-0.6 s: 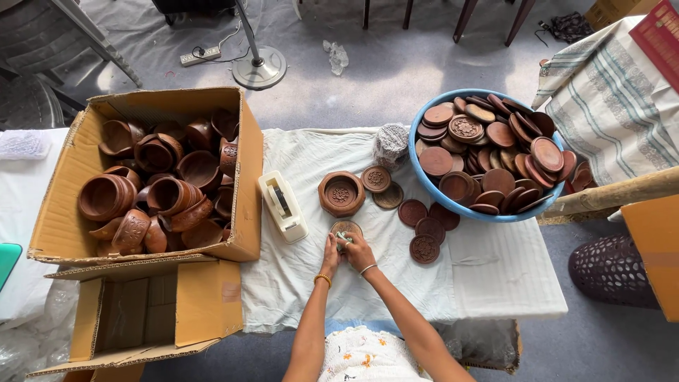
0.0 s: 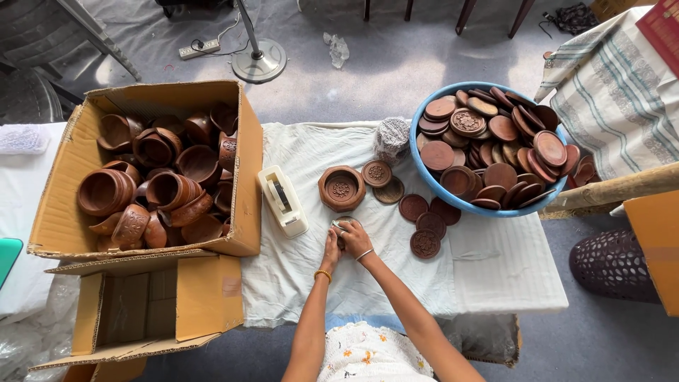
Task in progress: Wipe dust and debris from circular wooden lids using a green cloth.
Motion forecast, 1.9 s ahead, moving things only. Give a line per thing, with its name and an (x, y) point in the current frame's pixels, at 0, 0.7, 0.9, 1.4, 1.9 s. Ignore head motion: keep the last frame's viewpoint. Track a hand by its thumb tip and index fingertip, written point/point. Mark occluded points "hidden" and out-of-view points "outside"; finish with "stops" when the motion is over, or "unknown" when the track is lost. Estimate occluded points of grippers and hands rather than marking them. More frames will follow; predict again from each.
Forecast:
left hand: (331, 225)/(340, 221) (328, 226)/(340, 222) (326, 226)/(339, 221) (315, 223)/(340, 217) (317, 220)/(340, 218)
right hand: (342, 233)/(333, 224) (342, 230)/(348, 213) (341, 231)/(342, 214) (343, 228)/(346, 212) (335, 237)/(331, 220)

